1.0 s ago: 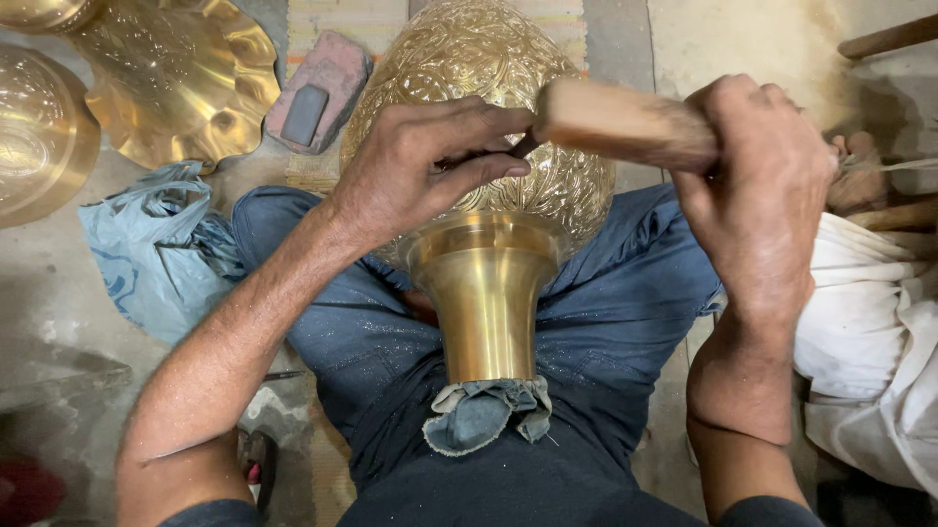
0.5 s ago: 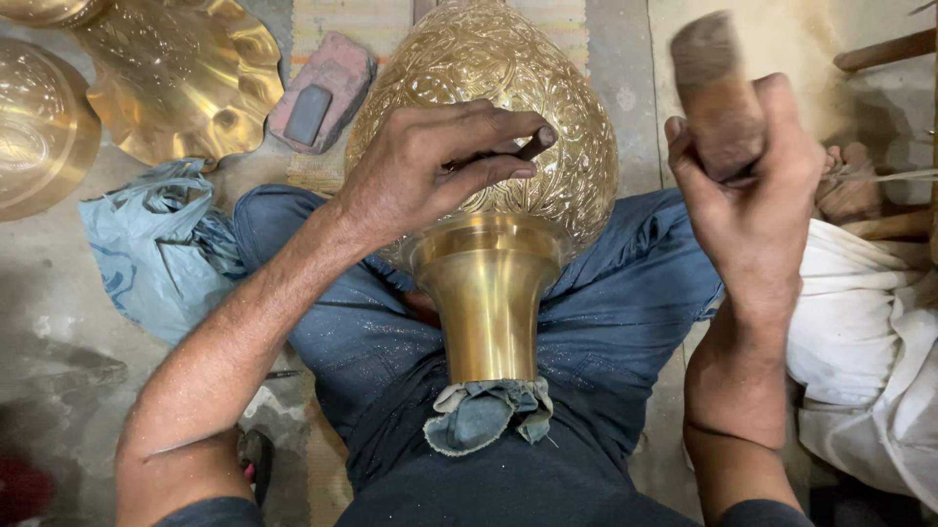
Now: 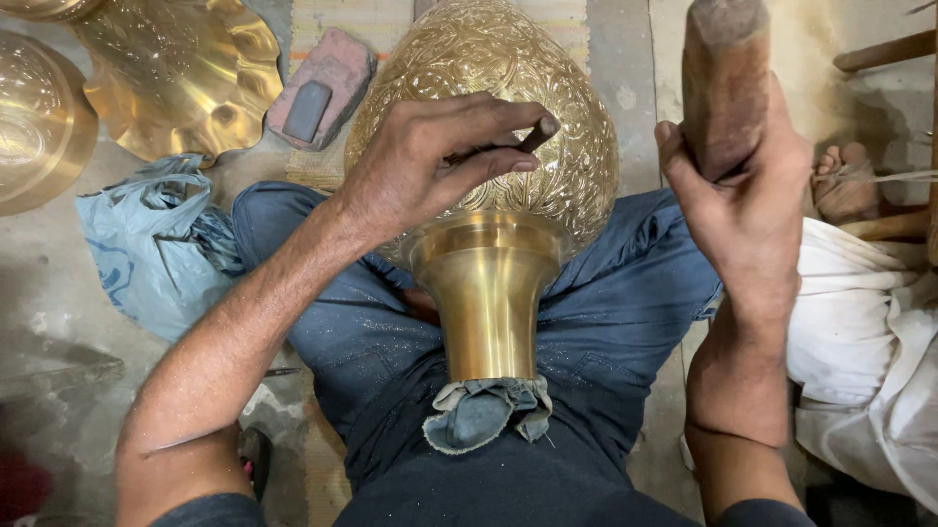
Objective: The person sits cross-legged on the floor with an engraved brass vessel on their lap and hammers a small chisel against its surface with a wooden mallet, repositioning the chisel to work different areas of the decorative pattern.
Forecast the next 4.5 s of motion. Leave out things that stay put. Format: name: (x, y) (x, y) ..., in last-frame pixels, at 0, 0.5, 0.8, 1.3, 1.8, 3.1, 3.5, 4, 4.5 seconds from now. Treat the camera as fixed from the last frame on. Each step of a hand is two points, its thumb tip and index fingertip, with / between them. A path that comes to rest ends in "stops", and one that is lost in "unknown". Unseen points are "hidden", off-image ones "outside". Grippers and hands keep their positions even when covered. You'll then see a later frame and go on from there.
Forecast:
wooden mallet: (725, 91) (736, 85) (629, 135) (625, 130) (625, 129) (673, 98) (625, 121) (670, 106) (662, 83)
small metal chisel: (535, 138) (534, 135) (531, 148) (529, 145) (529, 144) (535, 133) (529, 135) (504, 104) (526, 115)
left hand: (523, 172)/(534, 122) (524, 169)/(535, 119) (524, 169)/(536, 120) (520, 167)/(534, 116) (521, 167)/(532, 115) (522, 161)/(534, 106) (519, 163)/(528, 106) (502, 134)/(506, 80) (514, 147)/(523, 89)
right hand: (668, 151)/(699, 108) (666, 140)/(696, 107) (669, 152)/(695, 129) (665, 145)/(693, 127) (661, 153)/(687, 128) (662, 149)/(690, 122) (660, 141)/(692, 124) (646, 139)/(686, 128) (678, 133)/(705, 94)

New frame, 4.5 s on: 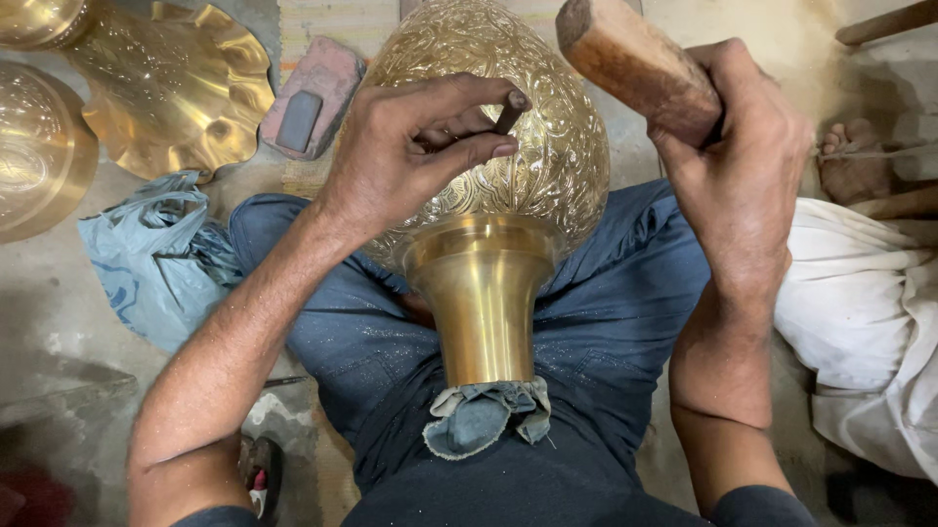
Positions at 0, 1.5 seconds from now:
wooden mallet: (646, 73) (619, 76)
right hand: (666, 122)/(690, 82) (648, 130)/(662, 111)

